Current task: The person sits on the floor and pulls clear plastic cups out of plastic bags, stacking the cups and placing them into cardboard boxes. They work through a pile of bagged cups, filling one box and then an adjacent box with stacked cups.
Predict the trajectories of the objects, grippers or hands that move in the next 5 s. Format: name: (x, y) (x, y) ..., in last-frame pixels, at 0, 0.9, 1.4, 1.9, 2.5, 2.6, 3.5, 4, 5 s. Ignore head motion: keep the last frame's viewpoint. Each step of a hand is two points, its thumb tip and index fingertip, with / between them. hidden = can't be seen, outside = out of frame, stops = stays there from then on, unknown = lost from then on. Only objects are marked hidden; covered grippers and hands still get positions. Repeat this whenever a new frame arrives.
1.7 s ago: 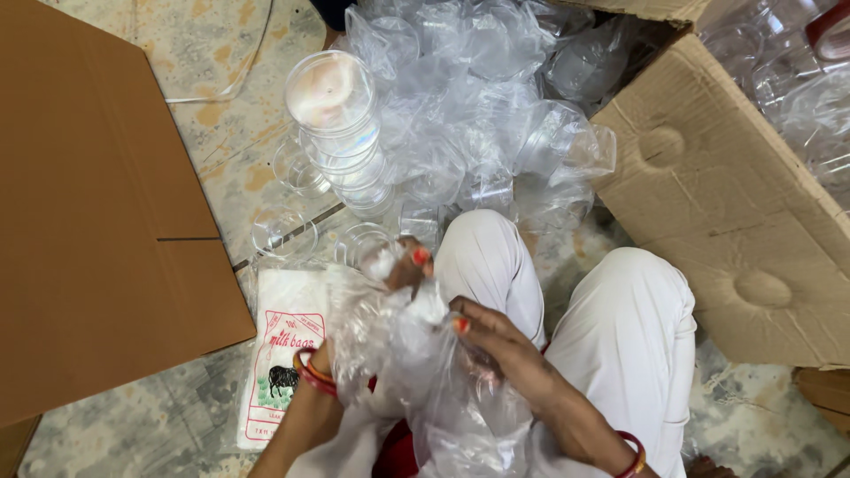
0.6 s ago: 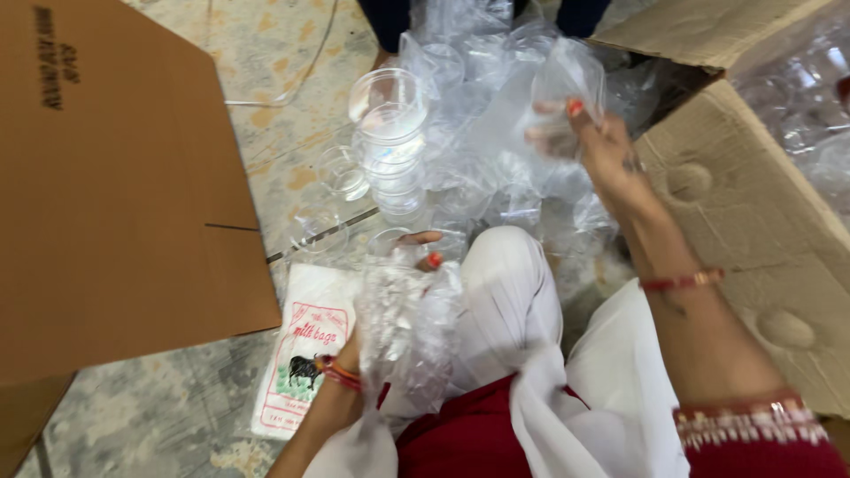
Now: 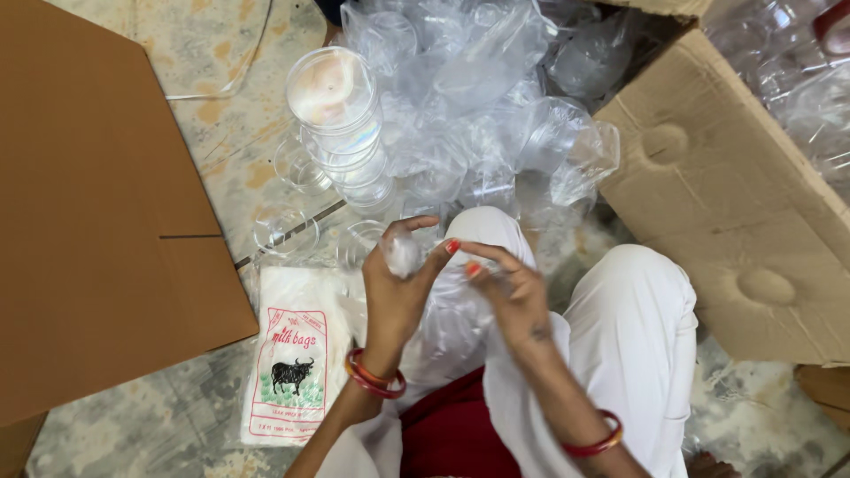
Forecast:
bunch of clear plastic bags: (432, 312) (422, 305) (425, 306) (410, 384) (408, 369) (418, 385) (406, 307) (418, 313) (420, 307)
clear plastic bag: hidden (461, 346) (457, 361) (448, 336) (371, 281) (376, 289) (434, 356) (468, 79) (463, 157)
clear round plastic container: (363, 247) (363, 247) (363, 247) (363, 247) (368, 258) (374, 268) (425, 395) (464, 113) hidden
left hand: (452, 244)/(435, 221) (458, 277)/(455, 270) (446, 272)/(445, 268) (398, 305)/(430, 315) (326, 236)/(342, 235) (330, 254)/(336, 252) (432, 262)/(452, 272) (402, 263)/(403, 243) (436, 262)/(424, 248)
right hand: (466, 269)/(473, 236) (483, 291)/(480, 280) (471, 294)/(463, 305) (506, 267)/(487, 261) (410, 253)/(395, 220) (419, 259)/(404, 237) (439, 353)/(426, 377) (485, 82)/(485, 69) (478, 256)/(467, 262)

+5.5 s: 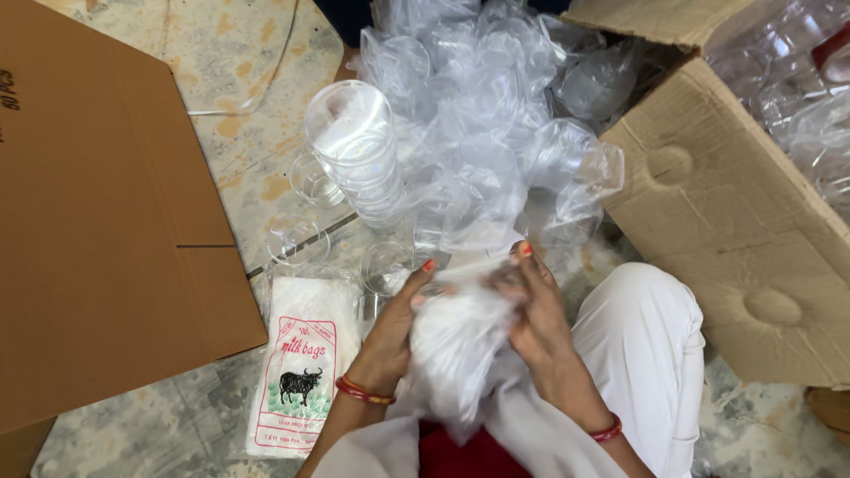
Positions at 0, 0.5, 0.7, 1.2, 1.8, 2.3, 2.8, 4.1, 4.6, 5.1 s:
bunch of clear plastic bags: (452, 358) (287, 207) (302, 209) (399, 283) (427, 297) (437, 294) (444, 294) (388, 274) (410, 255) (458, 324)
clear plastic bag: (465, 312) (351, 129) (364, 162) (447, 309) (522, 123) (501, 138) (501, 138) hidden hidden hidden
clear round plastic container: (348, 122) (351, 118) (369, 159) (465, 355) (496, 177) hidden hidden hidden hidden hidden
clear plastic bag: hidden hidden hidden hidden hidden (468, 294) (471, 301) (402, 211) (409, 213) (490, 284)
clear round plastic container: (364, 170) (364, 170) (364, 170) (364, 170) (364, 170) (364, 170) (364, 170) (364, 170) (406, 193) (497, 283)
left hand: (426, 271)/(443, 276) (312, 100)/(306, 73) (326, 149)/(335, 140) (412, 214)/(423, 240) (421, 235)/(424, 215) (448, 241)/(443, 221) (454, 244)/(449, 235) (333, 191)/(353, 185) (355, 182)/(359, 185) (434, 242)/(456, 244)
right hand: (525, 253)/(512, 259) (401, 103)/(406, 47) (417, 130)/(397, 122) (501, 239)/(479, 254) (549, 75)/(576, 39) (478, 243)/(473, 243) (470, 251)/(466, 242) (460, 170)/(464, 123) (445, 171)/(426, 159) (537, 237)/(500, 228)

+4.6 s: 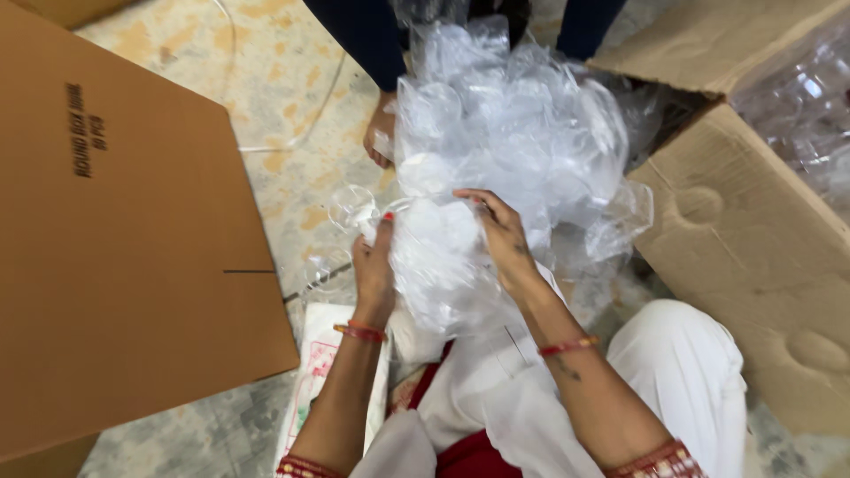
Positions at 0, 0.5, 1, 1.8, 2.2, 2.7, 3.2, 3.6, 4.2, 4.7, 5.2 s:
bunch of clear plastic bags: (438, 285) (485, 357) (490, 382) (444, 359) (434, 369) (447, 385) (493, 370) (499, 364) (497, 386) (468, 410) (466, 416)
clear plastic bag: (438, 246) (517, 318) (530, 365) (562, 292) (588, 126) (549, 172) hidden hidden hidden hidden hidden
clear round plastic container: (438, 228) (521, 316) (528, 393) (555, 327) (562, 151) hidden hidden hidden hidden hidden hidden
clear plastic bag: hidden hidden hidden hidden hidden (542, 318) (548, 334) (572, 332) (568, 334) (556, 350) (550, 382)
left hand: (388, 216)/(391, 218) (463, 275)/(484, 276) (481, 302)/(488, 301) (485, 305)/(500, 313) (455, 362)/(472, 371) (488, 339)/(498, 345) (534, 288)/(511, 285) (510, 272)/(507, 276) (550, 314)/(551, 305) (566, 333)/(556, 327) (555, 324)/(540, 311)
right hand: (474, 206)/(456, 195) (564, 272)/(527, 262) (582, 298)/(555, 302) (623, 237)/(598, 248) (628, 83)/(641, 62) (532, 373)/(530, 342) (585, 331)/(576, 326) (572, 345)/(574, 354) (567, 351)/(553, 350) (562, 358)/(574, 330) (569, 348)/(569, 352)

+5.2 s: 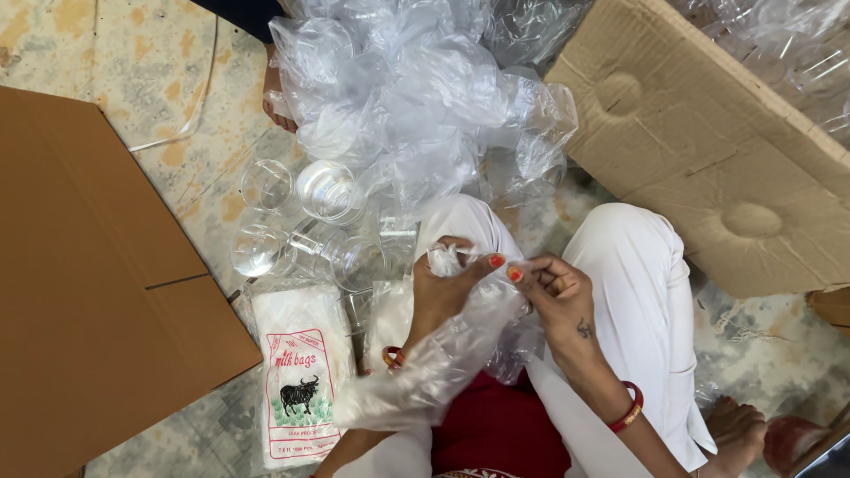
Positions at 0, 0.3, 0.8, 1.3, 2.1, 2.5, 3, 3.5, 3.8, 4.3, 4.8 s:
bunch of clear plastic bags: (425, 365) (426, 374) (389, 283) (402, 274) (376, 284) (259, 268) (300, 229) (368, 350) (411, 367) (402, 377) (403, 309)
clear plastic bag: (502, 312) (497, 314) (478, 312) (478, 328) (478, 307) (332, 222) (345, 213) (438, 294) (465, 310) (433, 340) (551, 49)
clear round plastic container: (327, 190) (327, 190) (327, 190) (327, 190) (327, 190) (327, 190) (348, 217) (439, 301) (457, 329) (435, 397) (553, 77)
left hand: (495, 255)/(479, 245) (489, 266)/(492, 256) (457, 271)/(471, 263) (464, 268)/(474, 260) (410, 309)/(440, 306) (275, 201)/(287, 199) (297, 188)/(300, 211) (390, 279)/(403, 278) (421, 292)/(433, 294) (447, 264)/(457, 265) (417, 242)/(399, 207)
right hand: (516, 275)/(517, 278) (523, 269)/(513, 273) (520, 273)/(514, 271) (505, 282)/(502, 285) (546, 258)/(535, 250) (370, 204)/(358, 173) (371, 190)/(356, 175) (477, 257)/(460, 249) (510, 258)/(490, 253) (452, 370)/(429, 361) (572, 4)/outside

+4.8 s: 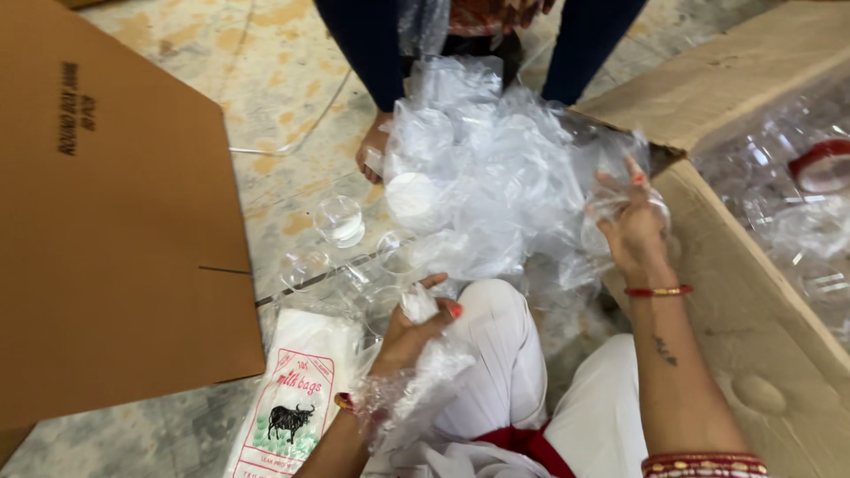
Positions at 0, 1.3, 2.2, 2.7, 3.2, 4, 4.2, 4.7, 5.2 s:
bunch of clear plastic bags: (418, 372) (421, 359) (452, 367) (449, 352) (459, 340) (468, 359) (471, 361) (468, 365) (459, 365)
clear round plastic container: (611, 219) (608, 181) stops
clear plastic bag: hidden (461, 356) (502, 387) (506, 338) (502, 338) (504, 360) (498, 362) (496, 366) (491, 368)
left hand: (453, 314)/(444, 278) (387, 276)/(398, 264) (483, 354)/(475, 313) (476, 335)/(468, 325) (483, 337)/(460, 336) (497, 345)/(486, 334) (486, 328)/(491, 317) (488, 330)/(483, 327) (480, 329)/(486, 313)
right hand: (638, 172)/(623, 158) (493, 362)/(495, 353) (521, 358)/(503, 365) (543, 350)/(529, 343) (528, 344)/(531, 320) (524, 341)/(538, 363) (521, 343)/(534, 361) (529, 337)/(527, 327) (527, 338)/(515, 329)

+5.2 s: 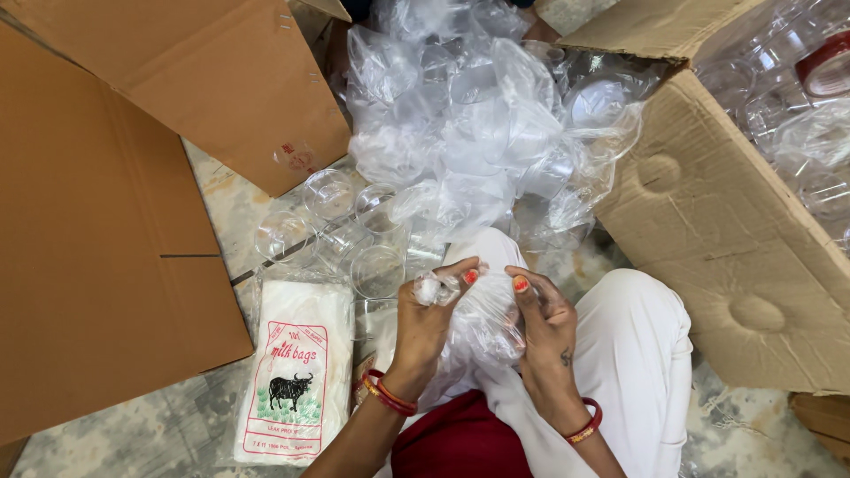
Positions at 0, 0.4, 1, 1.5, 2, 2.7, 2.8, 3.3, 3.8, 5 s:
bunch of clear plastic bags: (452, 319) (454, 328) (423, 364) (367, 348) (318, 304) (379, 319) (378, 335) (439, 351) (433, 319) (434, 333)
clear plastic bag: (485, 319) (482, 326) (421, 322) (368, 295) (372, 292) (410, 318) (398, 334) (572, 112) (548, 158) (548, 158)
clear round plastic container: (377, 271) (377, 271) (377, 271) (372, 280) (375, 286) (408, 351) (391, 382) (543, 140) hidden hidden
left hand: (470, 281)/(476, 263) (457, 279)/(447, 279) (373, 318)/(383, 311) (349, 287)/(354, 283) (332, 284)/(337, 274) (381, 259)/(400, 270) (397, 259)/(417, 270) (436, 309)/(438, 287) (424, 266)/(433, 263) (432, 273)/(442, 278)
right hand: (521, 283)/(508, 275) (514, 287)/(497, 296) (477, 287)/(470, 253) (410, 271)/(398, 234) (416, 268)/(412, 259) (447, 288)/(435, 279) (425, 336)/(418, 340) (665, 73)/(636, 70) (455, 295)/(479, 240) (465, 287)/(454, 289)

